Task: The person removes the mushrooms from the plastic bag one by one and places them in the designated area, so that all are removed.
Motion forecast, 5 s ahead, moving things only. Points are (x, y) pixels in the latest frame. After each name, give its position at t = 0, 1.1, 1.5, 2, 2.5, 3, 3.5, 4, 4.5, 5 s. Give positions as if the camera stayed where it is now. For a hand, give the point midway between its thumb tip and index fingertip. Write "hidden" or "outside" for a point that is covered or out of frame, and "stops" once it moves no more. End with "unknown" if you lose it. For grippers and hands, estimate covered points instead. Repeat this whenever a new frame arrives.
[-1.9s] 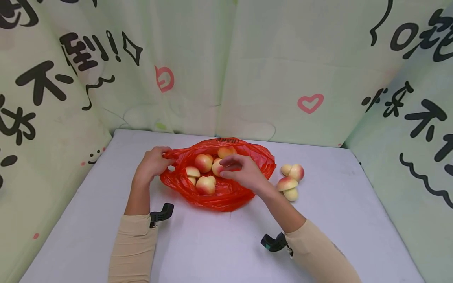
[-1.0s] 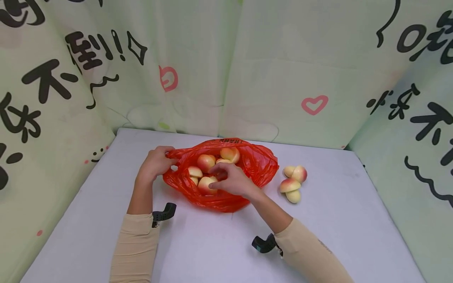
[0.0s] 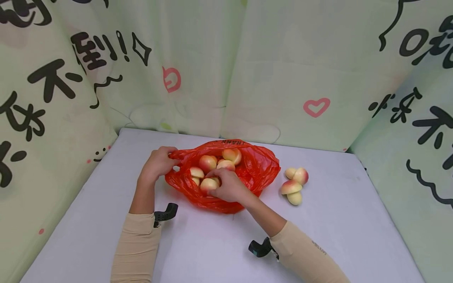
red and cream toy mushroom: (210, 186) (210, 187) (210, 187) (213, 185) (217, 184) (231, 180) (253, 175) (272, 172) (297, 168) (313, 171)
right hand: (213, 184) (212, 185) (212, 186) (214, 185) (220, 181) (234, 178) (256, 173) (277, 170) (301, 163) (317, 166)

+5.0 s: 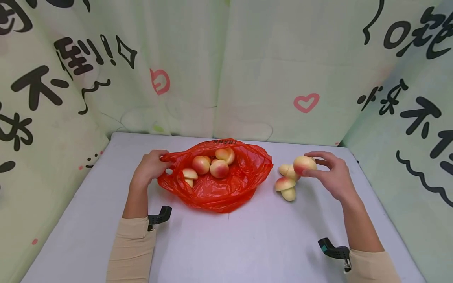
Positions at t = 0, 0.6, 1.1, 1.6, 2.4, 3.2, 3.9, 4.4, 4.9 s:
red and cream toy mushroom: (305, 166) (317, 171) (314, 175) (311, 175) stops
right hand: (309, 161) (320, 165) (318, 168) (316, 168) (313, 168) (314, 168) (314, 159) (300, 154) (281, 153)

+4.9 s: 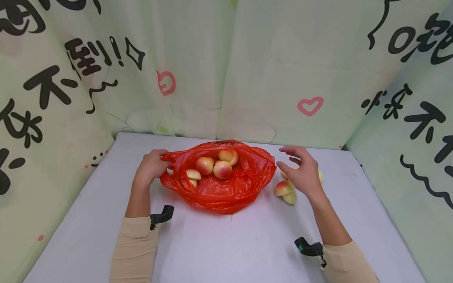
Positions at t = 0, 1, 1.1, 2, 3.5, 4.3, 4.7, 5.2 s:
right hand: (284, 155) (251, 159) (249, 159) (242, 158) (234, 153) stops

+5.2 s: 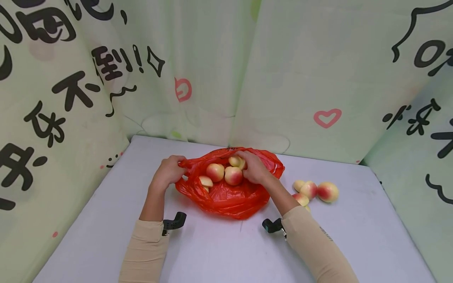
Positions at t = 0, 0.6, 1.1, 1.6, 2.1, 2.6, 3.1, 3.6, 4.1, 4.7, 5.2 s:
red and cream toy mushroom: (237, 162) (240, 163) (243, 163) (245, 165) (249, 166) (255, 169) (261, 172) (272, 175) (281, 180) (290, 184) (296, 187)
right hand: (243, 163) (244, 163) (248, 162) (249, 165) (254, 166) (258, 169) (264, 172) (273, 176) (283, 180) (291, 184) (297, 186)

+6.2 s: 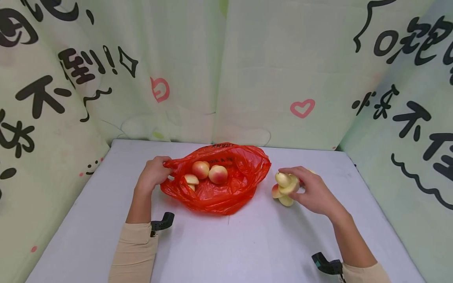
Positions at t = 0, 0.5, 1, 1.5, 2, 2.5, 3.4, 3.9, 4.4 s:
red and cream toy mushroom: (287, 183) (297, 184) (304, 190) (305, 194) (304, 196) (302, 195) stops
right hand: (288, 182) (298, 183) (305, 188) (305, 192) (303, 195) (302, 193) (302, 193) (302, 190) (301, 188)

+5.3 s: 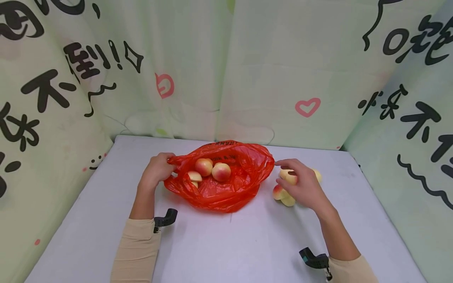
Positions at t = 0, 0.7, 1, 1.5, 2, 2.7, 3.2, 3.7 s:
right hand: (281, 171) (252, 162) (246, 161) (235, 160) (227, 160) (222, 164) (222, 165) (222, 168)

